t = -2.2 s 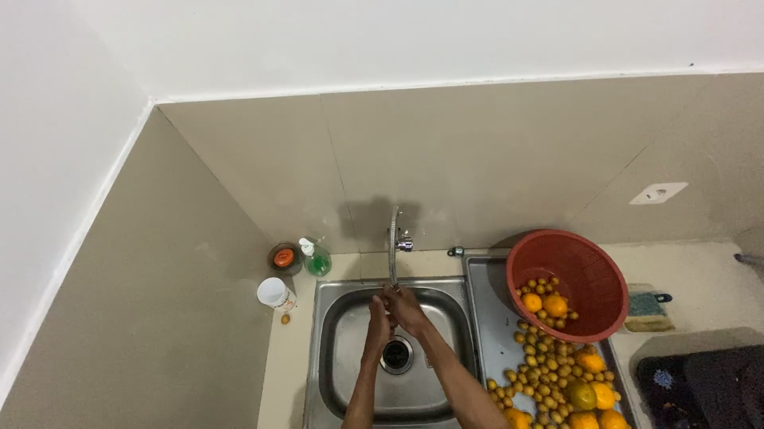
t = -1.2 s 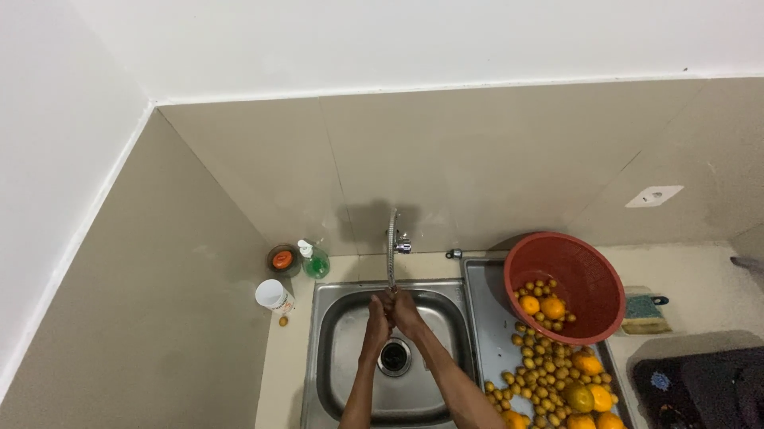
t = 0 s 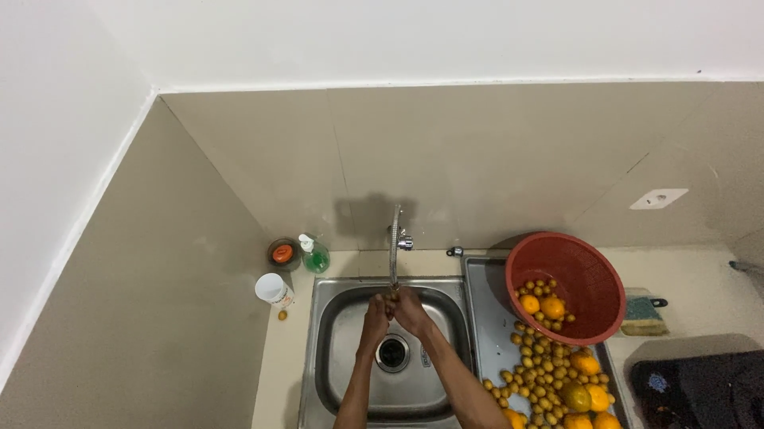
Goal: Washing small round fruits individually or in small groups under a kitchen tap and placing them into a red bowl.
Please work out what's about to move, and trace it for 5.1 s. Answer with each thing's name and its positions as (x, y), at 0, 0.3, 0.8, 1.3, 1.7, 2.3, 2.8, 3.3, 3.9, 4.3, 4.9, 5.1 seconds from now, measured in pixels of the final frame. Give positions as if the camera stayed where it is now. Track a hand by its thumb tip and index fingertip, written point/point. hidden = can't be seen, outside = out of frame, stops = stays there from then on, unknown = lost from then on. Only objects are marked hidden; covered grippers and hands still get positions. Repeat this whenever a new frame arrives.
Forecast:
handful of small round yellow-brown fruits: (390, 300) (391, 301) (391, 303) (388, 298) (390, 296) (402, 303) (439, 296) (547, 287) (563, 311) hidden hidden hidden
handful of small round yellow-brown fruits: hidden hidden hidden hidden hidden hidden hidden hidden hidden (561, 336) (401, 294) (392, 298)
left hand: (377, 294)/(383, 295) (378, 292)/(383, 294) (380, 293)/(380, 292) (383, 293)/(383, 290) (386, 296)/(386, 292) (400, 302)/(402, 296) (412, 315)/(407, 311) (465, 359)/(469, 354) (485, 389)/(489, 384) (484, 353)/(486, 358) (387, 285)/(394, 281) (382, 286)/(393, 286)
right hand: (390, 285)/(389, 297) (391, 290)/(394, 297) (390, 284)/(389, 292) (388, 283)/(386, 293) (385, 285)/(380, 293) (401, 299)/(401, 294) (430, 293)/(438, 290) (539, 286)/(544, 285) (562, 309)/(569, 302) (555, 326)/(560, 322) (412, 290)/(409, 278) (387, 290)/(384, 280)

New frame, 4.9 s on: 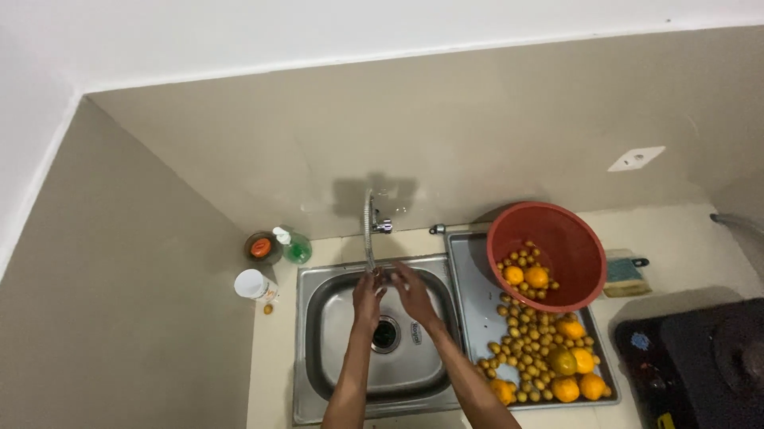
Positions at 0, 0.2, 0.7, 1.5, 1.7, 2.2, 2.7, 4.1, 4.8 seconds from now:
handful of small round yellow-brown fruits: (384, 279) (375, 284) stops
left hand: (370, 270)/(377, 266) (364, 272)/(376, 271) (355, 283)/(376, 285) (353, 285)/(372, 295) (351, 282)/(370, 294) (351, 283)/(371, 293) (350, 285)/(370, 293) (358, 280)/(378, 291) (360, 280)/(383, 284)
right hand: (394, 274)/(390, 262) (368, 276)/(365, 266) (374, 267)/(367, 275) stops

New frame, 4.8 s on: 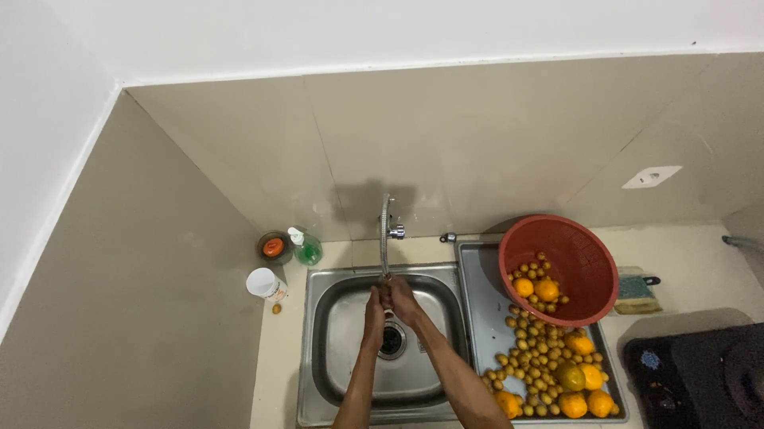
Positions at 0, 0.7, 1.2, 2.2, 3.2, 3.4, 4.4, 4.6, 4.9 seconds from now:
handful of small round yellow-brown fruits: (384, 293) (383, 294) (385, 297) (384, 293) (382, 295) (385, 295) (387, 290) (390, 290) (400, 291)
left hand: (372, 286)/(395, 290) (370, 282)/(393, 293) (370, 283)/(393, 290) (371, 279)/(390, 283) (372, 278)/(378, 278) (374, 281)/(384, 281) (372, 281)/(386, 285) (385, 280)/(391, 283) (395, 283)/(397, 288)
right hand: (381, 272)/(376, 276) (381, 273)/(376, 276) (378, 274)/(374, 276) (382, 274)/(378, 275) (379, 274)/(376, 275) (378, 275)/(375, 275) (387, 283)/(383, 280) (393, 285)/(390, 278) (397, 289)/(395, 273)

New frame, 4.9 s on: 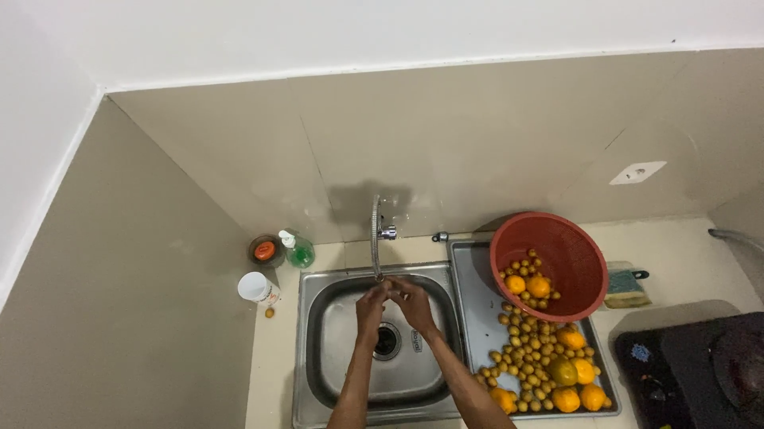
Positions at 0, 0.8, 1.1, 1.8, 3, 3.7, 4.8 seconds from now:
handful of small round yellow-brown fruits: (392, 291) (523, 284) (543, 289) hidden hidden hidden hidden
handful of small round yellow-brown fruits: hidden hidden hidden (551, 311) (376, 286) stops
left hand: (387, 282)/(389, 288) (469, 332)/(464, 324) (490, 378)/(494, 367) (485, 361)/(495, 357) (365, 281)/(374, 280) (358, 294)/(374, 294) (362, 293)/(378, 295)
right hand: (389, 289)/(386, 273) (513, 278)/(523, 274) (537, 287)/(546, 279) (544, 303)/(550, 298) (372, 280)/(371, 277) (374, 278)/(377, 283) (379, 277)/(383, 283)

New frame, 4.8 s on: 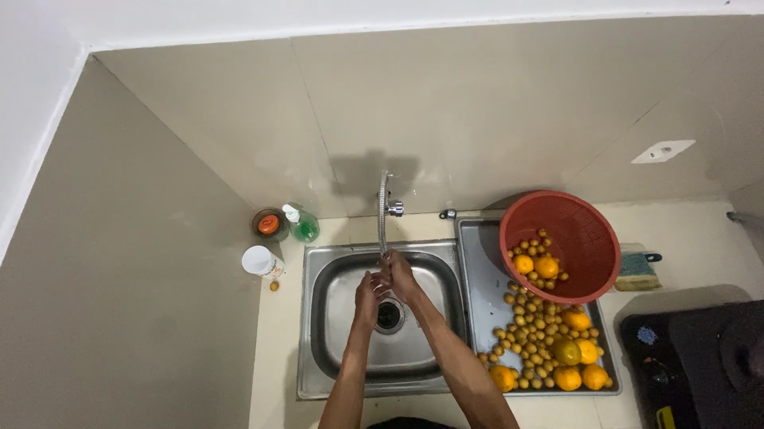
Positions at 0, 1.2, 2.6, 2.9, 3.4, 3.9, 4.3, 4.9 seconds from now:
left hand: (367, 272)/(384, 274) (366, 271)/(382, 277) (390, 251)/(393, 253) (387, 254)/(385, 263) (380, 252)/(380, 265) (383, 254)/(379, 263) (389, 255)/(384, 260) (397, 257)/(392, 256)
right hand: (385, 256)/(389, 263) (381, 254)/(379, 255) (422, 298)/(413, 291) (422, 301)/(415, 295) stops

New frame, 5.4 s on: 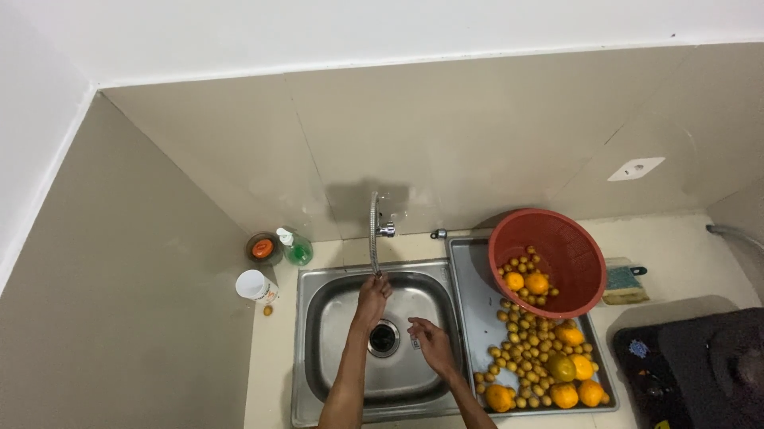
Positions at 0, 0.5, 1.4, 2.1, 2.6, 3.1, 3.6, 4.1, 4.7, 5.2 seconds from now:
handful of small round yellow-brown fruits: (381, 282) (383, 284) (379, 285) (384, 293) (375, 291) (388, 292) (414, 288) (540, 281) (552, 284) hidden
left hand: (384, 276)/(382, 277) (385, 282)/(376, 282) (376, 273)/(378, 284) (381, 277)/(385, 285) (351, 294)/(377, 306) (370, 290)/(383, 299) (403, 289)/(411, 289) (464, 329)/(465, 332) (486, 359)/(484, 351) (482, 357)/(481, 350)
right hand: (419, 328)/(407, 320) (416, 323)/(407, 318) (399, 304)/(395, 292) (386, 286)/(382, 276) (373, 279)/(369, 290) (387, 281)/(384, 278) (412, 289)/(413, 279) (525, 278)/(531, 269) (552, 279)/(552, 270) (503, 318)/(508, 313)

